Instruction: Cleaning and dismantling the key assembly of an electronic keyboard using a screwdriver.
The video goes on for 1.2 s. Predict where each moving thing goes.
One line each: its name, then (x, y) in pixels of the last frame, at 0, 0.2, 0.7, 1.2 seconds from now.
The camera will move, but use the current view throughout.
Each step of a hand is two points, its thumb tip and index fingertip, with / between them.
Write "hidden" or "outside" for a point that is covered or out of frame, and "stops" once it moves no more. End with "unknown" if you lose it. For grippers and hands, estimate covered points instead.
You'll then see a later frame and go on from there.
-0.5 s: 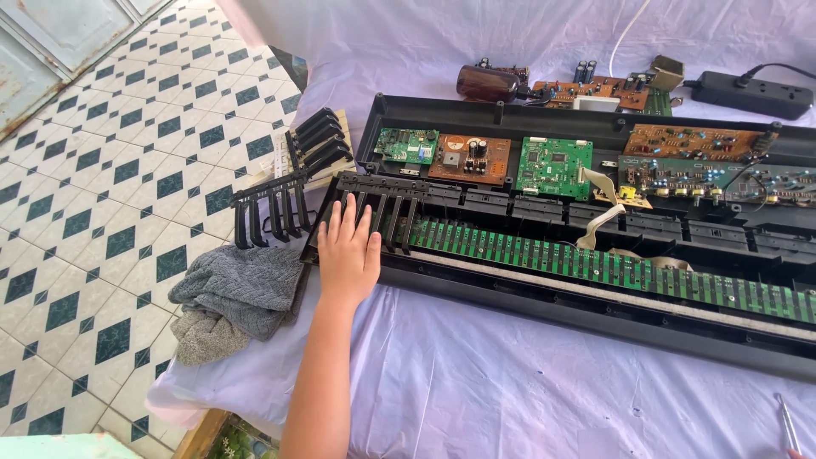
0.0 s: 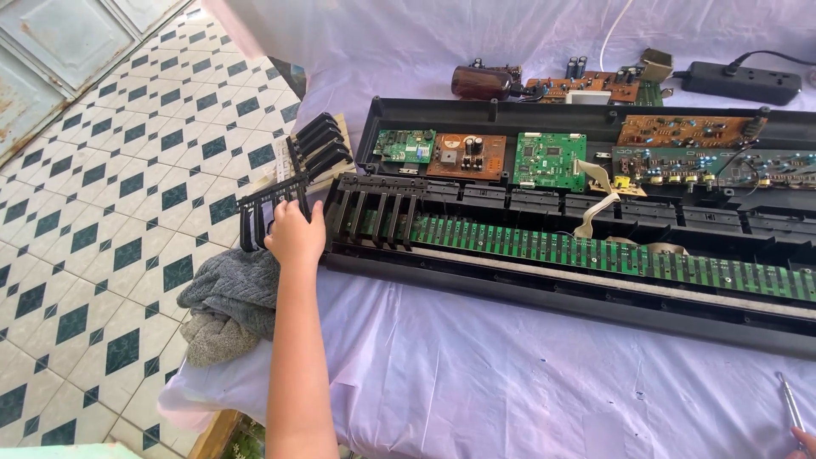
black plastic keyboard key section: (272, 209) (269, 208) (431, 316) (534, 389)
left hand: (319, 205)/(298, 203) (308, 211)/(296, 209) (452, 383)/(450, 373) outside/(481, 451)

